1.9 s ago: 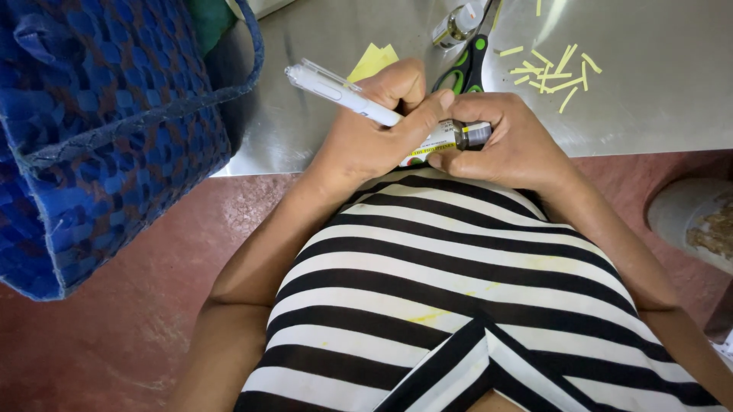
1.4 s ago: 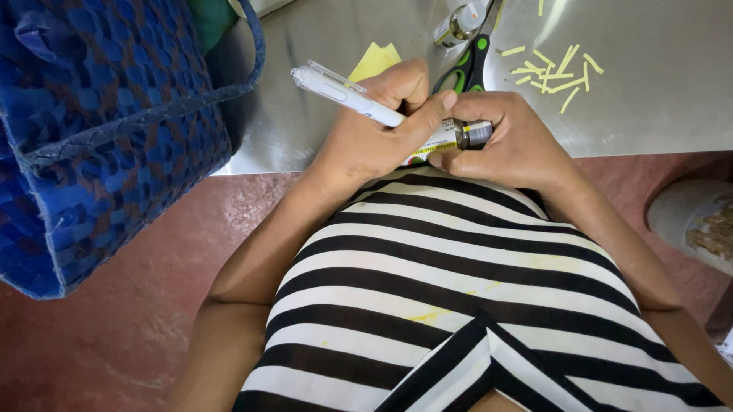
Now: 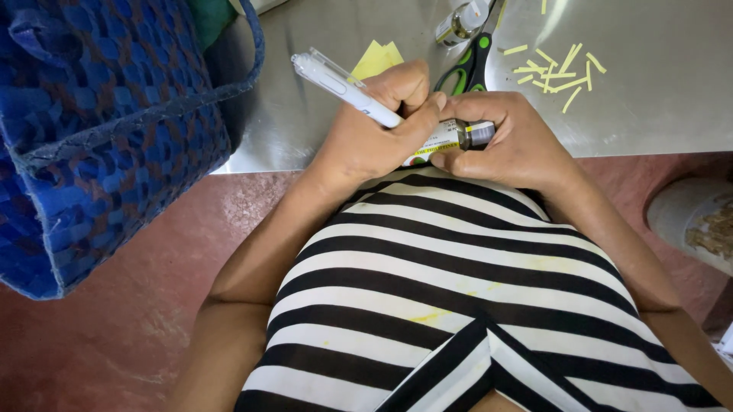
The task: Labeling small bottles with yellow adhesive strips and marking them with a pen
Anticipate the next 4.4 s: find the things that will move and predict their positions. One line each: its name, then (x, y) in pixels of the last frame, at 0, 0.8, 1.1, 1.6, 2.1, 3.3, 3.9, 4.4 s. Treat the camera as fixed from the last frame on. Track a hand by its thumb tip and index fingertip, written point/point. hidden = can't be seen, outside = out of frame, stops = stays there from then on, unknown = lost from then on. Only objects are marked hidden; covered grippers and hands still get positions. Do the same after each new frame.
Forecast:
white pen: (348, 90) (349, 94) (348, 94) (349, 93) (349, 92) (353, 96) (261, 92) (287, 126)
small labeled bottle: (450, 137) (450, 137) (450, 137) (450, 136) (451, 135) (455, 137) (429, 110) (399, 22)
left hand: (442, 94)/(403, 118) (444, 96)/(404, 119) (444, 94)/(402, 115) (450, 95)/(405, 116) (451, 93)/(404, 114) (456, 96)/(406, 117) (342, 48)/(325, 80) (349, 97)/(328, 121)
right hand: (434, 158)/(421, 137) (436, 157)/(427, 142) (437, 156)/(427, 143) (438, 155)/(435, 146) (436, 153)/(432, 142) (437, 155)/(422, 137) (423, 134)/(409, 89) (406, 40)/(388, 6)

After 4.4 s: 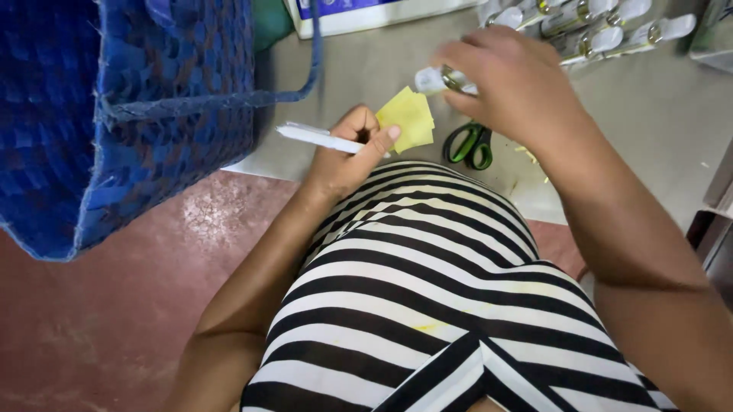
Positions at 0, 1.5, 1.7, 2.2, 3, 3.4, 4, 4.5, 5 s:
white pen: (330, 141) (348, 110) (420, 105) (427, 103) (397, 135) stops
small labeled bottle: (447, 80) (461, 67) stops
small labeled bottle: hidden (501, 134) (488, 154) (474, 162) (465, 188) stops
left hand: (393, 129)/(368, 145) (458, 91)/(420, 104) (528, 104)/(488, 113) (524, 97)/(485, 111) (484, 153)/(443, 167) (475, 157)/(441, 170) (468, 156)/(438, 168) stops
right hand: (448, 95)/(441, 66) (494, 155)/(495, 110) (488, 165)/(486, 134) (454, 186)/(466, 147) (447, 213)/(460, 174) (447, 212)/(459, 180) stops

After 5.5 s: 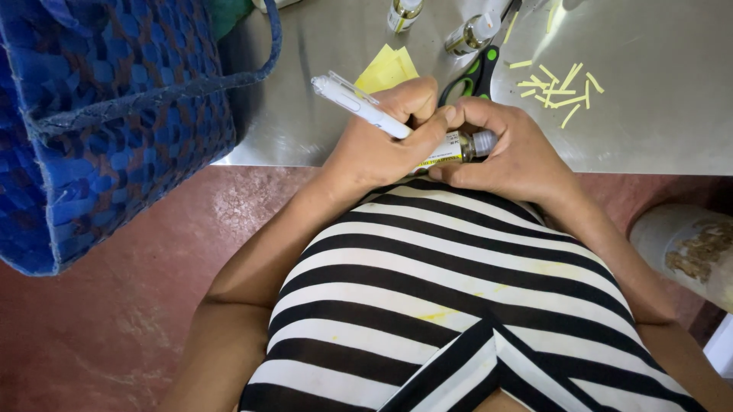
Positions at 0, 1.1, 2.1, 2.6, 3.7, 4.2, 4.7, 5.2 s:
right hand: (441, 180)/(445, 144) (436, 171)/(439, 143) (438, 169)/(429, 135) (435, 170)/(445, 146) stops

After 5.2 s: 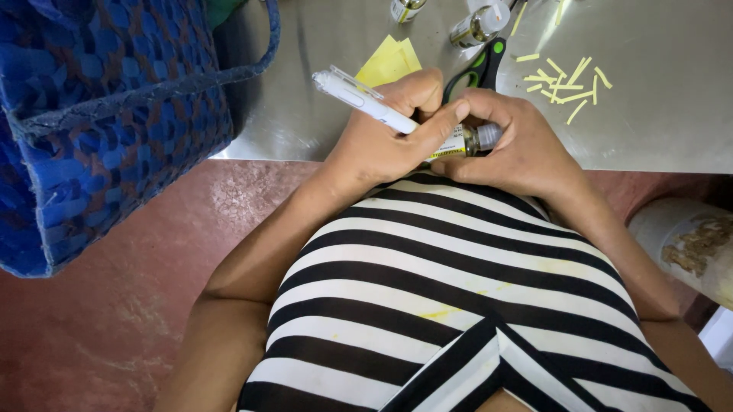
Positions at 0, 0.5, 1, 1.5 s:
white pen: (368, 103) (367, 104) (351, 91) (293, 97)
small labeled bottle: (457, 141) (457, 143) (447, 144) outside
left hand: (462, 106)/(416, 122) (465, 109)/(417, 125) (449, 93)/(403, 117) (379, 75)/(346, 107)
right hand: (441, 165)/(453, 143) (437, 167)/(448, 146) (435, 169)/(440, 138) (553, 6)/outside

